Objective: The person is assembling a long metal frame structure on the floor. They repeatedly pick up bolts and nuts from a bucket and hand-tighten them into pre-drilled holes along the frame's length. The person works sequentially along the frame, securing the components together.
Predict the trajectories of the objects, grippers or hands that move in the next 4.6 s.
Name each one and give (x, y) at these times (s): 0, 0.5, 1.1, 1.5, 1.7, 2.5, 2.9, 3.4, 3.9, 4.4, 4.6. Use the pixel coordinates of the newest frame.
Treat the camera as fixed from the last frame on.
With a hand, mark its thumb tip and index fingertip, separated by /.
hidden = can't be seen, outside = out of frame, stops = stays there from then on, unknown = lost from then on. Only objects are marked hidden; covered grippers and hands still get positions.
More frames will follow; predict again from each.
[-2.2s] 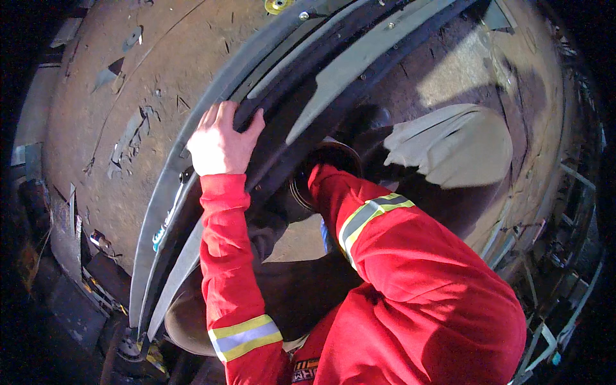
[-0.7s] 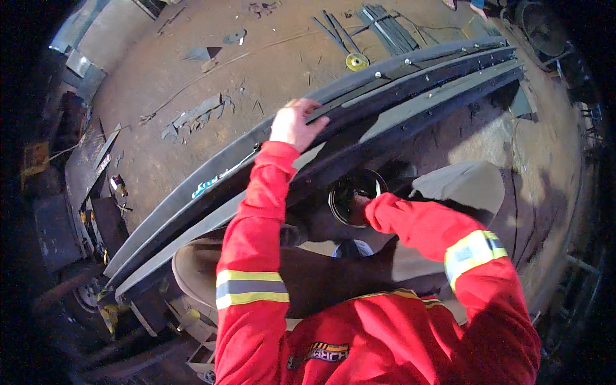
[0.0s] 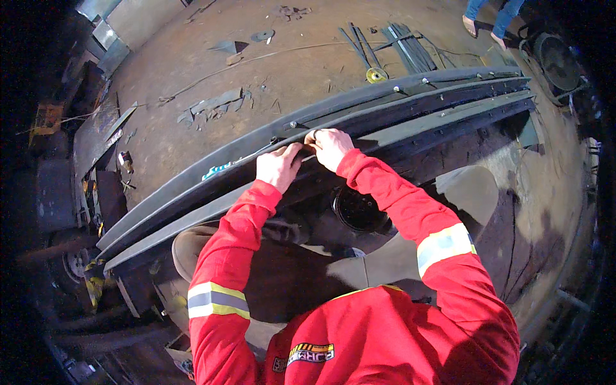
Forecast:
left hand: (299, 158)/(299, 145) (298, 158)/(299, 145) (297, 158)/(300, 146) (295, 156)/(299, 146) (297, 154)/(300, 145) (298, 173)/(316, 172) (304, 158)/(308, 173) (307, 163)/(306, 173) (292, 158)/(287, 157) (298, 146)/(291, 136) (298, 147)/(290, 138)
right hand: (311, 145)/(310, 143) (315, 146)/(308, 141) (313, 149)/(307, 142) (311, 145)/(312, 142) (318, 136)/(316, 134) (309, 197)/(306, 185) (314, 163)/(302, 128) (316, 175)/(305, 153) (316, 171)/(315, 163) (313, 150)/(312, 146) (312, 149)/(312, 147)

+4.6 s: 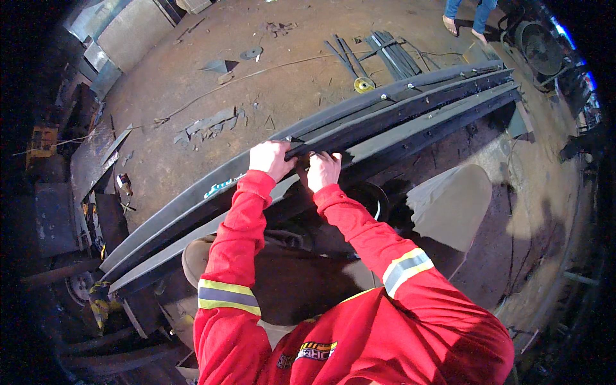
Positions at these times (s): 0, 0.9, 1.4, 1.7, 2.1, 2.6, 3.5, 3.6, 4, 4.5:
left hand: (294, 161)/(286, 152) (294, 160)/(285, 152) (295, 161)/(285, 153) (295, 160)/(285, 151) (294, 159)/(285, 152) (273, 153)/(267, 147) (263, 150)/(264, 149) (264, 151)/(265, 149) (262, 147)/(267, 140) (264, 150)/(268, 137)

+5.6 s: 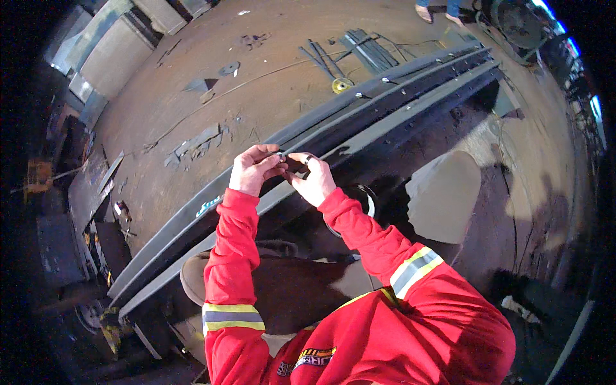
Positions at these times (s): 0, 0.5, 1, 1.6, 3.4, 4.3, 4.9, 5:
small steel bolt: (280, 157) (323, 148) hidden hidden (373, 112) hidden hidden hidden
small steel nut: (284, 158) (328, 148) (355, 140) hidden hidden (442, 116) (382, 118) (379, 119)
left hand: (274, 155)/(275, 149) (326, 151)/(327, 143) (351, 120)/(349, 116) (362, 114)/(363, 113) (372, 114)/(374, 102) (371, 113)/(376, 105) (371, 118)/(377, 105) (371, 118)/(377, 104)
right hand: (287, 172)/(291, 157) (328, 156)/(333, 150) (356, 141)/(357, 145) (375, 141)/(375, 144) (378, 187)/(380, 185) (445, 118)/(443, 118) (381, 121)/(384, 115) (379, 124)/(382, 115)

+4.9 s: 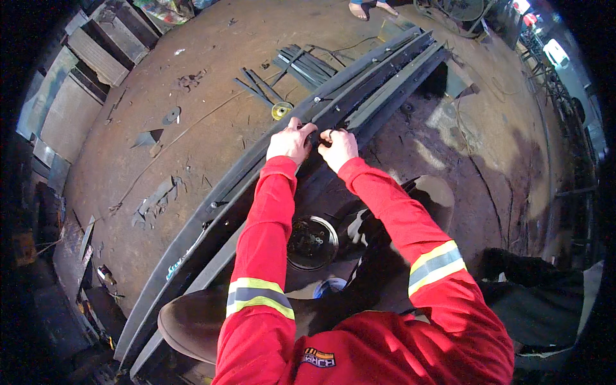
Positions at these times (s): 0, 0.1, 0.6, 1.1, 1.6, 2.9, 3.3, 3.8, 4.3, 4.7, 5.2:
left hand: (309, 144)/(312, 129) (309, 145)/(312, 127) (307, 142)/(298, 120) (305, 140)/(295, 121) (277, 132)/(264, 122) (214, 239)/(207, 232) (218, 238)/(213, 230) (220, 239)/(214, 232) stops

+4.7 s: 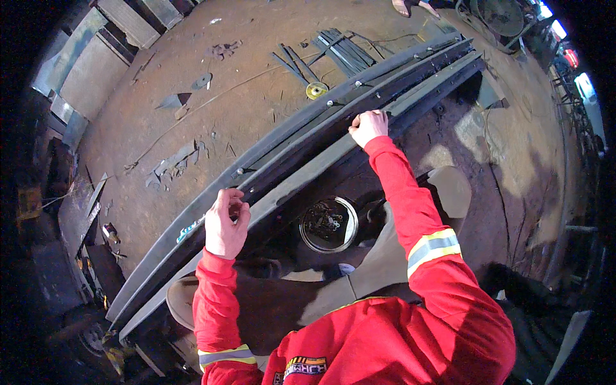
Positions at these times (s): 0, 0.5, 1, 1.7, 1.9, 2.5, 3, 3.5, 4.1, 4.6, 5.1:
right hand: (353, 128)/(357, 124) (354, 125)/(360, 118) (349, 121)/(353, 121) (346, 122)/(350, 118) (348, 121)/(353, 118) (347, 122)/(351, 119) (349, 122)/(350, 124) (342, 122)/(344, 124) stops

